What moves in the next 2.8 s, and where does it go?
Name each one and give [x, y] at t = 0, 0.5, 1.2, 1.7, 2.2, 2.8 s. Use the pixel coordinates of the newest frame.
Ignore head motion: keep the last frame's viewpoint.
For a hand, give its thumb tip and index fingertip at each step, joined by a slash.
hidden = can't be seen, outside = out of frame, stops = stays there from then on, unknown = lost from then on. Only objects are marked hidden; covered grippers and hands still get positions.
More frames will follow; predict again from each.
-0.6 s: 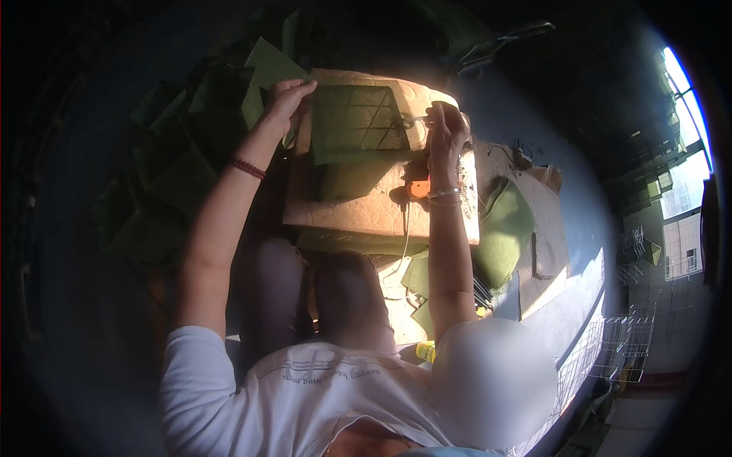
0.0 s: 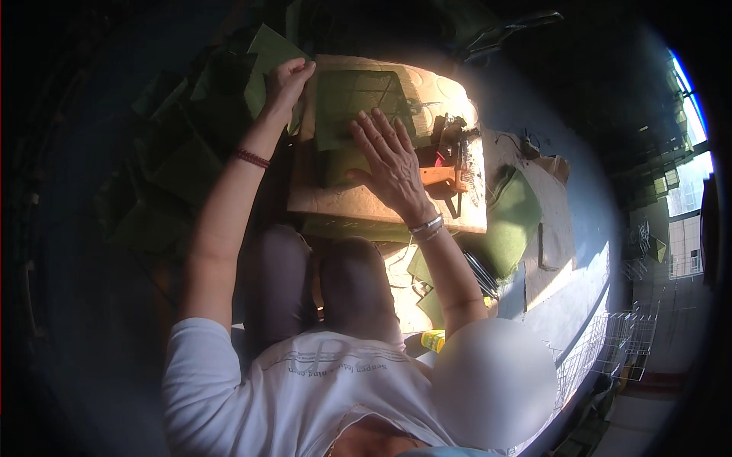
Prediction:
green mesh fabric square: [361, 109] [365, 101] [368, 102] [387, 112] [380, 116] [380, 115]
left hand: [310, 62]/[309, 62] [369, 140]/[373, 103] [346, 89]/[344, 61] [350, 78]/[331, 51] unknown

